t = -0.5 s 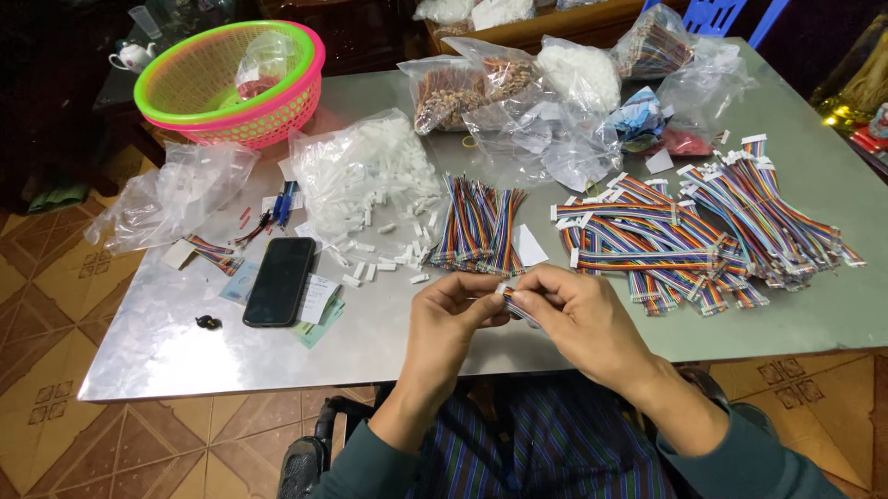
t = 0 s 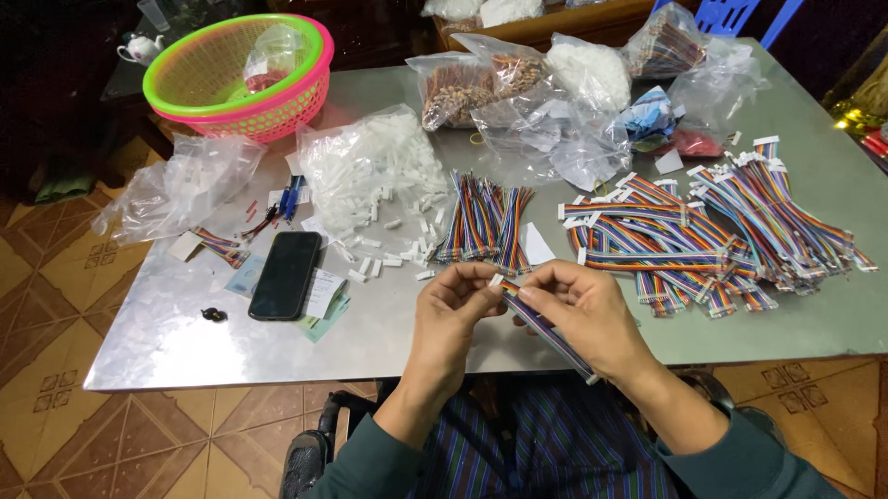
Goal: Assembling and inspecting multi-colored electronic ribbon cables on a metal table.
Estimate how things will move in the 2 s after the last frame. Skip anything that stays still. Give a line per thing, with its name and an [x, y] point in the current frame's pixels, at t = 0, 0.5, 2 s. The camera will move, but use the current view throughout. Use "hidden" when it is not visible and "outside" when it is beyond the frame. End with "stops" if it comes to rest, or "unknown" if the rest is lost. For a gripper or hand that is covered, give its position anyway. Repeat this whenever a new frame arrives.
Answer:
multi-colored ribbon cable with white connectors: [544, 330] [527, 349] [540, 346]

